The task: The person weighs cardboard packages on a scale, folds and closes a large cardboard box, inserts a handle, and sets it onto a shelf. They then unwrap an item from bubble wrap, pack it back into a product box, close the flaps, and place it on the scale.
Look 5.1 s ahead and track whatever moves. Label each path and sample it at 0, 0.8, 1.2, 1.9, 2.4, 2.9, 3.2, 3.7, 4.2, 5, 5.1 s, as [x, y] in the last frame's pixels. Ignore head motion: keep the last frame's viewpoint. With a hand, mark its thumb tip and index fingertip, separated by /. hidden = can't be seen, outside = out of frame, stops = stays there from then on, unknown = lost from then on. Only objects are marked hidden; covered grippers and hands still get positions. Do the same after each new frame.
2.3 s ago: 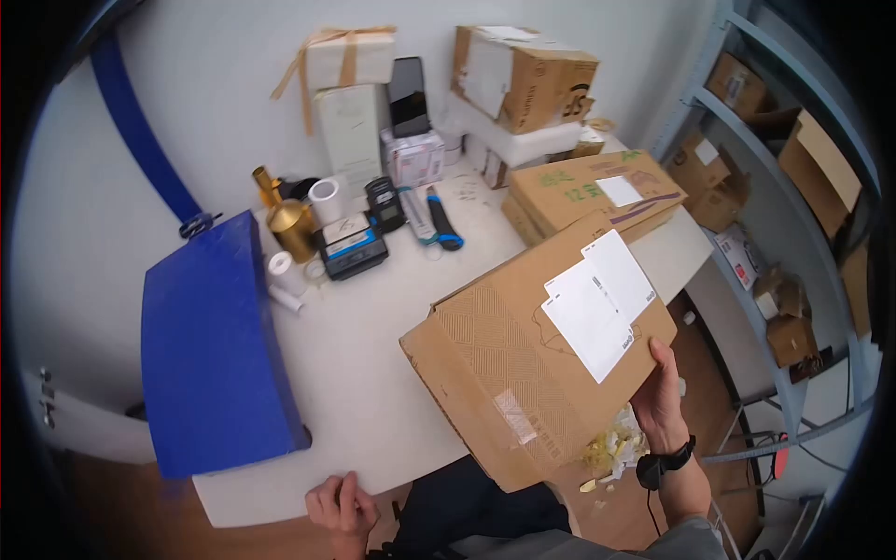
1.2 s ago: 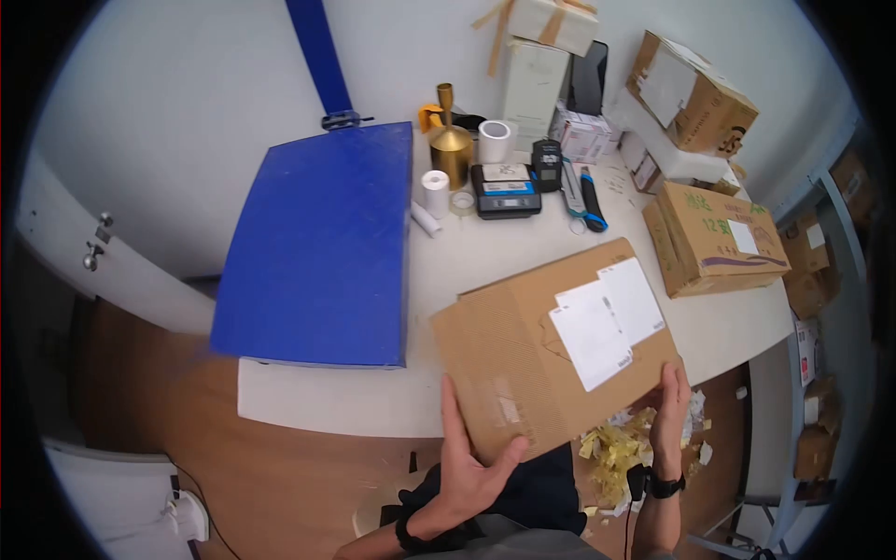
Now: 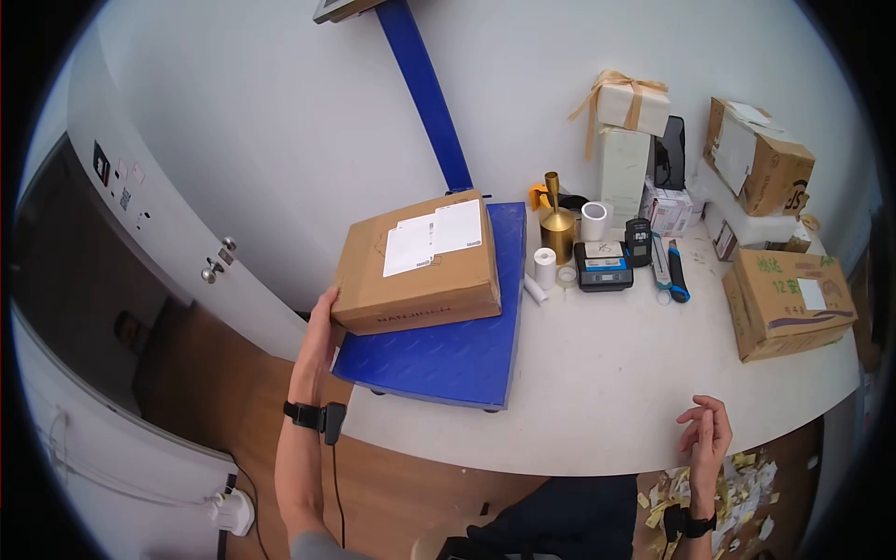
flat brown box with white labels: [417, 266] [417, 264] [417, 264] [417, 264] [411, 279] [685, 414] [803, 458] [826, 457] hidden [829, 332] [829, 332]
long cardboard box with green and purple print: [788, 301] [788, 301] [788, 301] [788, 301] [788, 301] [788, 301] [788, 301] [790, 304] [789, 314] [734, 426] [710, 434]
left hand: [332, 284]/[348, 285] [397, 420]/[401, 439] [394, 421]/[396, 421] [293, 310]/[287, 297] [309, 315]/[324, 301] [576, 432]/[574, 385] [738, 385]/[735, 335] [754, 362]/[743, 331] [758, 369]/[768, 345] [618, 519]/[629, 488] [625, 512]/[625, 467]
right hand: [704, 407]/[691, 399] [724, 422]/[711, 439] [727, 420]/[716, 428] [614, 372]/[615, 332] [499, 336]/[507, 303] [742, 500]/[746, 459] unknown

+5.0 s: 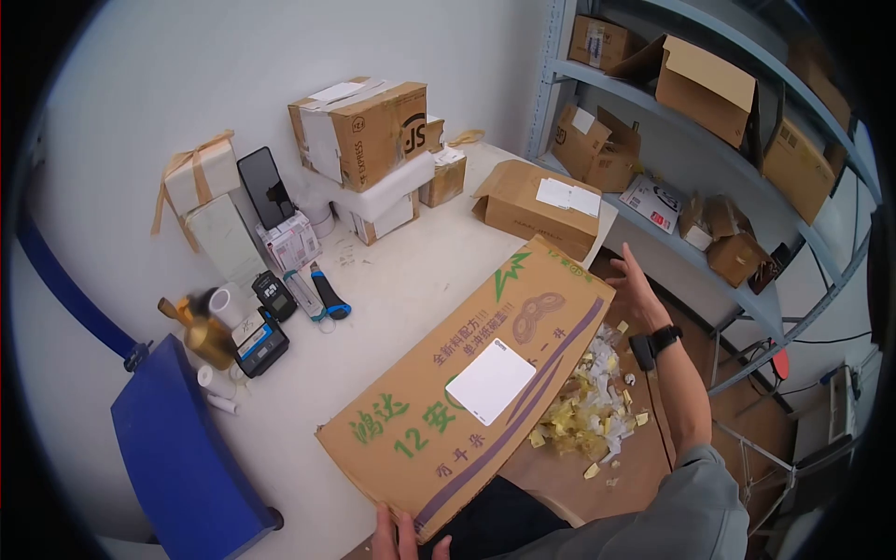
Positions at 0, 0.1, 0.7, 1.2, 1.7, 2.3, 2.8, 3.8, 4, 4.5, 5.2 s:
long cardboard box with green and purple print: [469, 385] [471, 389] [496, 416] [216, 479] [136, 502] [130, 466] [134, 458] [153, 474] [149, 469] [172, 451] hidden
left hand: [439, 535]/[411, 515] [431, 533]/[383, 510] [379, 550]/[335, 529] unknown
right hand: [625, 244]/[613, 262] [624, 271]/[601, 284] [653, 313]/[621, 310] [328, 365]/[318, 339] [181, 414]/[184, 417] [489, 326]/[476, 336] [488, 331]/[478, 341] [493, 328]/[484, 337] [493, 329]/[484, 339] [477, 335]/[470, 345] [564, 268]/[587, 240]

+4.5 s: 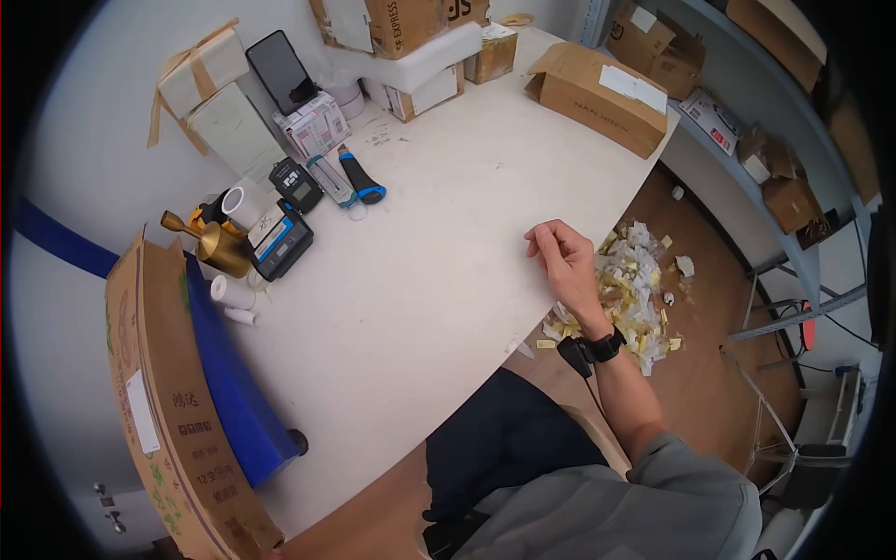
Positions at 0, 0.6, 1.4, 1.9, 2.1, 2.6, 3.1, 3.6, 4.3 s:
flat brown box with white labels: [602, 95] [602, 95] [577, 70] [595, 73] [589, 62] [540, 32] stops
long cardboard box with green and purple print: [175, 399] hidden hidden [182, 257] [230, 227] [325, 199] [635, 187] [670, 104] [593, 84]
right hand: [539, 228]/[528, 240] [636, 165]/[662, 139] [597, 115]/[615, 81] [606, 96]/[618, 77] [593, 79]/[605, 63] [568, 127]/[565, 108] [668, 294]/[648, 245] [717, 146]/[696, 147] [624, 113]/[627, 112]

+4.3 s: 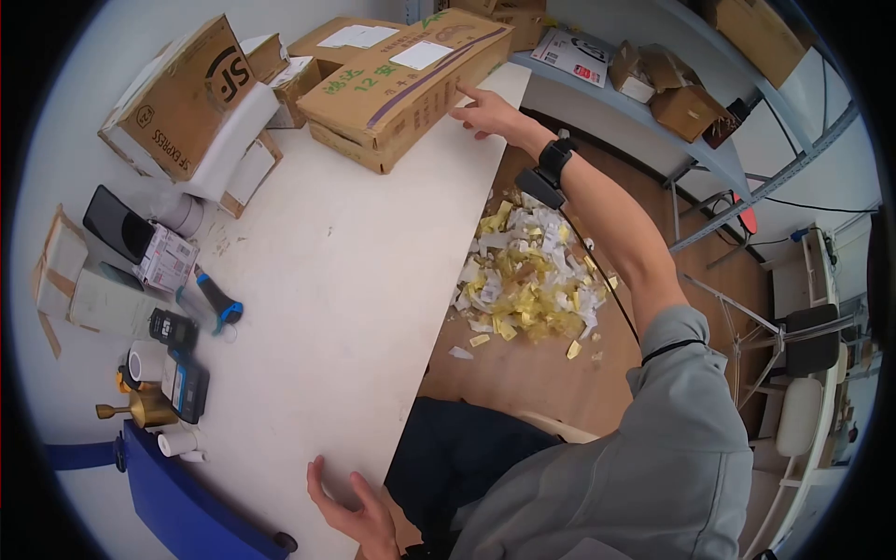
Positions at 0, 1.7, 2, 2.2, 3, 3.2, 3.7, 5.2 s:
open SF Express box with plastic wrap inside: [518, 20] hidden hidden hidden hidden [447, 216] [294, 404] outside

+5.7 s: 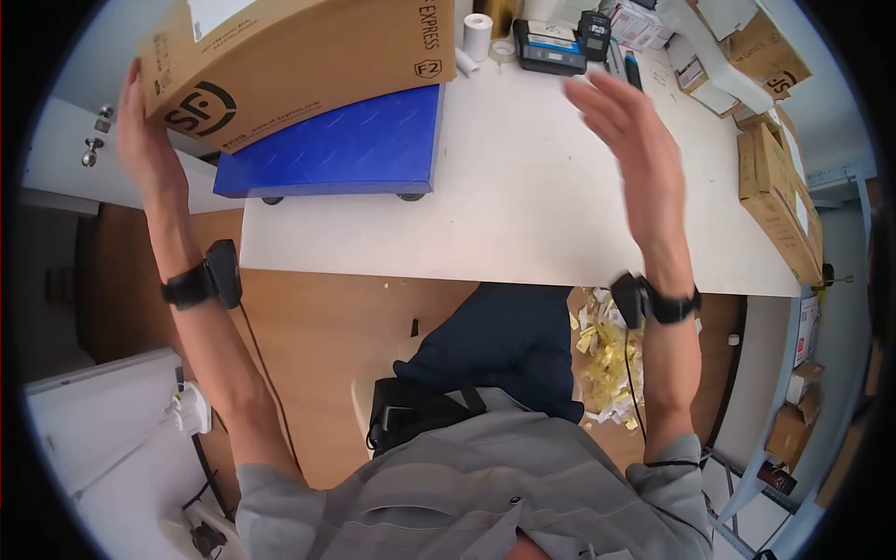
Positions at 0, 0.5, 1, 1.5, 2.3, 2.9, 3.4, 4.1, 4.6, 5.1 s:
open SF Express box with plastic wrap inside: [301, 63] [297, 46] [297, 46] [297, 46] [297, 46] [297, 46] [297, 46] [297, 13] [341, 39] [742, 190]
left hand: [140, 88]/[145, 67] [244, 220]/[239, 212] [248, 223]/[240, 210] [257, 216]/[234, 193] [252, 215]/[238, 199] [254, 213]/[239, 200] [139, 177]/[142, 162] [141, 72]/[158, 65] [160, 132]/[161, 102] [650, 309]/[493, 34]
right hand: [642, 100]/[588, 78] [684, 240]/[673, 219] [655, 238]/[669, 202] [685, 237]/[692, 208] [665, 236]/[684, 208] [668, 241]/[688, 211] [666, 210]/[665, 163] outside [526, 41]/[488, 18] [806, 358]/[780, 284]

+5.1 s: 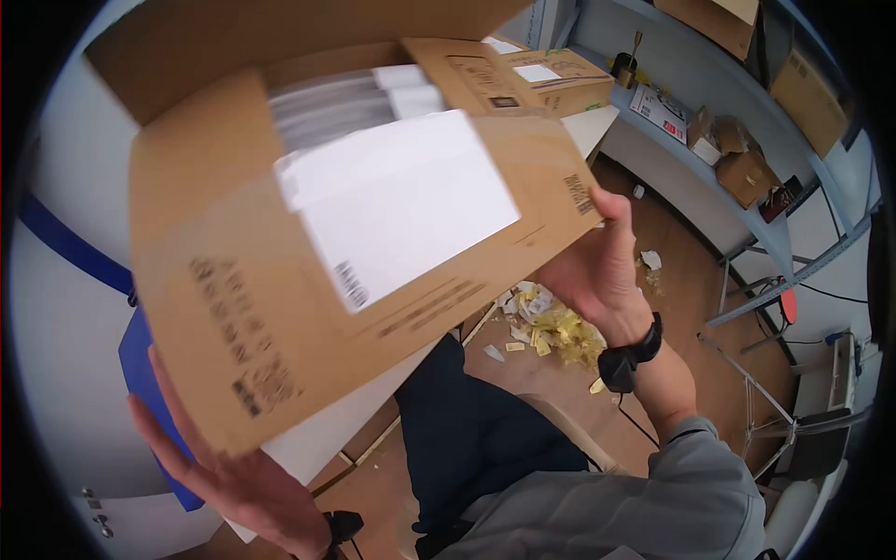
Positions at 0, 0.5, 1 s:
open SF Express box with plastic wrap inside: [357, 210] [577, 48] [522, 41]
left hand: [202, 483]/[136, 405] [345, 406]/[312, 374] [359, 398]/[314, 366]
right hand: [602, 185]/[518, 175] [661, 54]/[638, 72] [561, 24]/[548, 42]

